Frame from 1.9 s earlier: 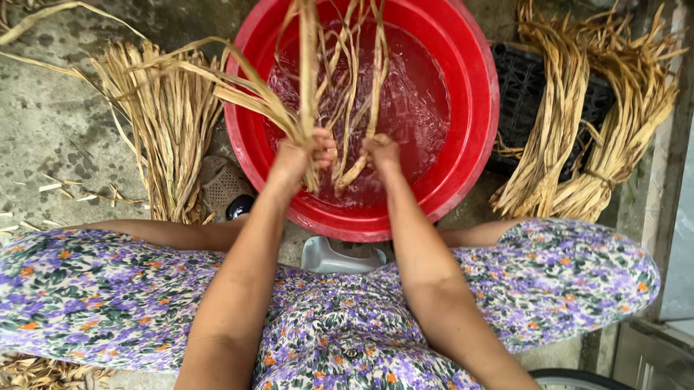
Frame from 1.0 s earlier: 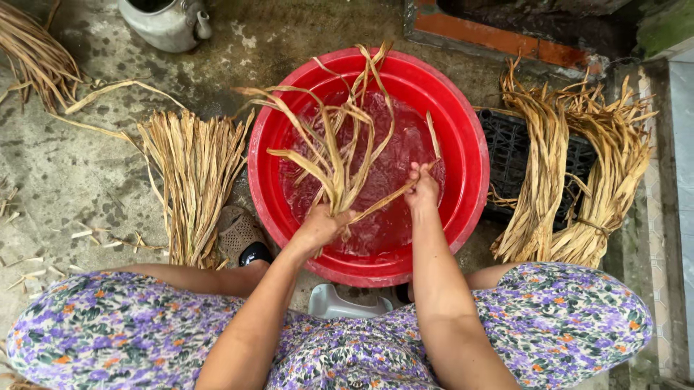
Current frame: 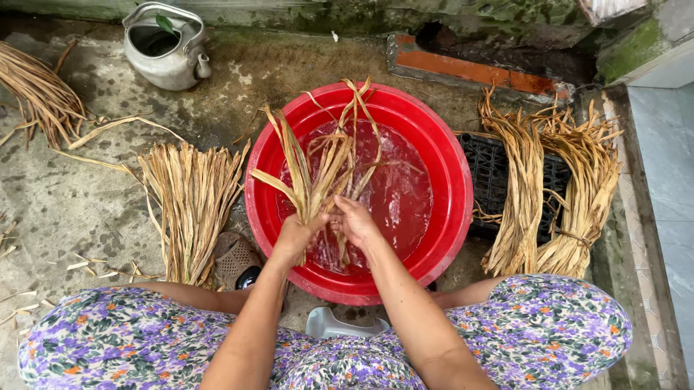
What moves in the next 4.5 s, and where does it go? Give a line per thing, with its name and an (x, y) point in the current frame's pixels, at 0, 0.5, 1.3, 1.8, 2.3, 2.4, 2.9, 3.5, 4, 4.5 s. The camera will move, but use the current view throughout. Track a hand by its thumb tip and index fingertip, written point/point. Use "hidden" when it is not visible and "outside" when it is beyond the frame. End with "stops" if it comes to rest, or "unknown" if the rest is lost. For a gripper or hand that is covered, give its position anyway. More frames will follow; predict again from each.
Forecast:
bunch of dried plant stalks: (312, 184) (317, 191) (325, 193) (314, 194) (236, 179) (253, 182) (310, 188) (278, 193) (257, 189) (285, 187)
left hand: (327, 215)/(323, 223) (328, 221)/(321, 222) (344, 228)/(342, 235) (331, 230)/(328, 237) (263, 176)/(263, 170) (288, 186)/(287, 182) (327, 211)/(331, 209) (306, 211)/(302, 215) (278, 189)/(279, 182) (312, 200)/(311, 195)
right hand: (337, 192)/(327, 198) (335, 199)/(332, 203) (379, 184)/(372, 187) (375, 189)/(364, 192) (345, 222)/(345, 225) (361, 222)/(361, 228) (338, 196)/(334, 198) (424, 187)/(416, 189) (354, 212)/(349, 208) (371, 187)/(366, 185)

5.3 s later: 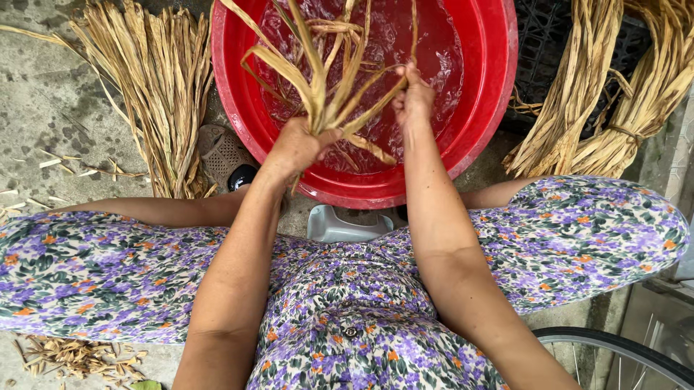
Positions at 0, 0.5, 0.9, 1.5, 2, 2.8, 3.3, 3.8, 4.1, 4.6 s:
bunch of dried plant stalks: (320, 92) (268, 77) (144, 58) (271, 79) (304, 81) (81, 64) (280, 79) (302, 76) (315, 82) (81, 53)
left hand: (338, 136)/(330, 146) (299, 107)/(295, 112) (179, 47)/(179, 44) (304, 97)/(307, 100) (332, 114)/(334, 110) (115, 47)/(106, 19) (309, 106)/(311, 107) (326, 109)/(322, 97) (335, 121)/(332, 114) (76, 46)/(99, 68)
right hand: (406, 63)/(393, 72) (421, 76)/(412, 76) (378, 90)/(374, 89) (361, 87)/(352, 92) (340, 77)/(331, 81) (457, 70)/(438, 76) (389, 100)/(384, 100) (337, 85)/(333, 86) (358, 90)/(350, 87) (462, 79)/(452, 75)

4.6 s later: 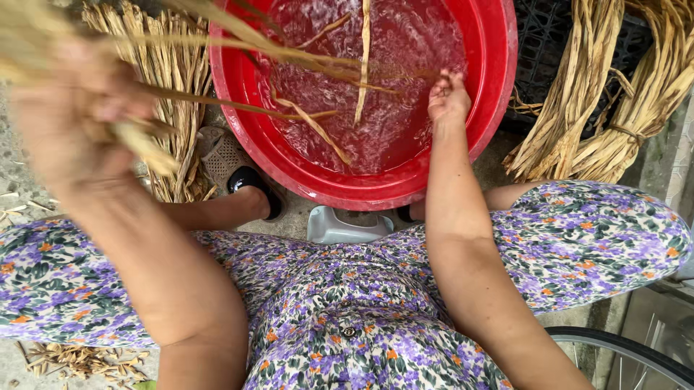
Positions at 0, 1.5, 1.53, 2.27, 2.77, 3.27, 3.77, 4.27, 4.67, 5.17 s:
bunch of dried plant stalks: (71, 54) (322, 72) (321, 74) (93, 61) (262, 62) (323, 82) (98, 78) outside (296, 30) (308, 40)
left hand: (65, 47)/(90, 69) (343, 136)/(345, 120) (341, 136)/(343, 124) (134, 41)/(108, 26) (288, 87)/(288, 88) (339, 127)/(338, 115) (130, 11)/(129, 21) outside (320, 76)/(317, 79) (339, 69)/(323, 73)
right hand: (460, 76)/(450, 72) (376, 78)/(365, 80) (380, 76)/(371, 77) (307, 144)/(314, 138) (368, 108)/(363, 110) (356, 91)/(348, 94) (464, 63)/(454, 62) (389, 79)/(381, 75) (391, 84)/(387, 82) (368, 74)/(355, 83)

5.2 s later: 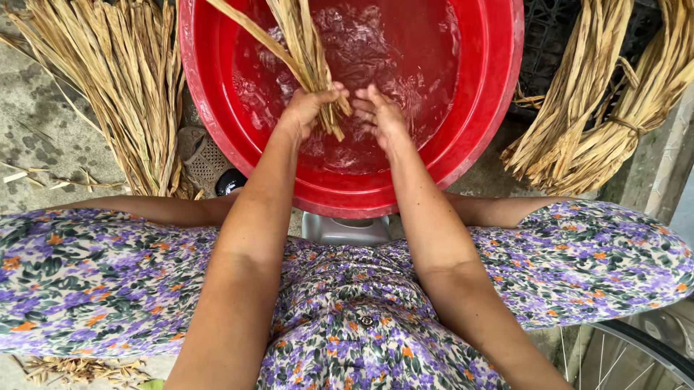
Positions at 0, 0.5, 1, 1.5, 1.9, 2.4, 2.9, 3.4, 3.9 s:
bunch of dried plant stalks: (306, 54) (315, 51) (361, 42) (362, 63) (347, 111) (305, 73) (343, 100) (476, 69) hidden
left hand: (342, 87)/(323, 86) (351, 106)/(355, 112) (345, 116)/(345, 119) (367, 118)/(359, 116) (285, 50)/(292, 49) (347, 94)/(333, 108) (353, 84)/(349, 82) (294, 57)/(309, 68) (317, 79)/(321, 74)
right hand: (373, 89)/(358, 97) (347, 95)/(356, 89) (397, 102)/(394, 107) (350, 166)/(350, 158) (430, 175)/(434, 146) (353, 146)/(351, 146) (427, 176)/(423, 175) (628, 210)/(606, 165) (652, 137)/(645, 121)

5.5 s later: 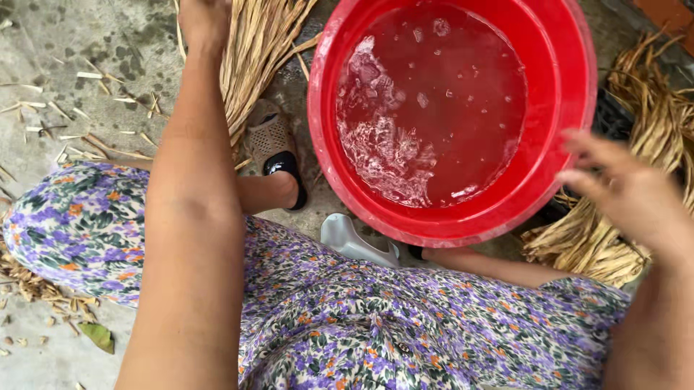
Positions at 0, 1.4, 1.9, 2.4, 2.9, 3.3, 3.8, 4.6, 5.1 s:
small bunch of dried plant stalks: hidden (227, 47) (228, 66) (404, 97) (470, 103) (439, 85) (476, 103) (495, 153) (484, 135)
left hand: outside/(221, 3) (245, 69)/(220, 59) (241, 29)/(229, 15) (391, 129)/(386, 90) (475, 98)/(494, 65) (402, 146)/(400, 129) (431, 134)/(413, 118) (445, 177)/(429, 179) (403, 176)/(408, 163)
right hand: (573, 185)/(578, 145) (541, 169)/(549, 131) (545, 187)/(553, 145) (482, 186)/(538, 114) (449, 147)/(470, 132) (415, 149)/(421, 139) (432, 131)/(426, 134) (491, 135)/(483, 136) (417, 136)/(428, 131)

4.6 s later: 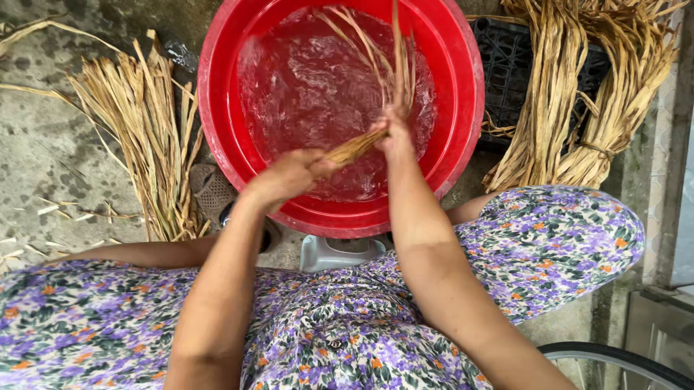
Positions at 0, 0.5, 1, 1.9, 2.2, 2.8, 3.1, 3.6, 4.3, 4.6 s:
small bunch of dried plant stalks: (385, 119) (374, 107) (363, 130) (328, 72) (335, 114) (336, 107) (341, 99) (320, 92) stops
left hand: (330, 163)/(326, 170) (323, 176)/(326, 162) (299, 159)/(303, 154) (327, 116)/(324, 91) (317, 156)/(316, 150) (290, 137)/(283, 123) (341, 147)/(348, 149) (343, 166)/(343, 176) (329, 167)/(333, 177) (294, 156)/(301, 159)
right hand: (394, 103)/(388, 107) (323, 135)/(337, 125) (369, 124)/(375, 124) (391, 15)/outside (359, 122)/(362, 121) (380, 142)/(372, 140) (357, 107)/(350, 106) (380, 108)/(368, 114) (365, 110)/(367, 108) (416, 78)/(388, 85)

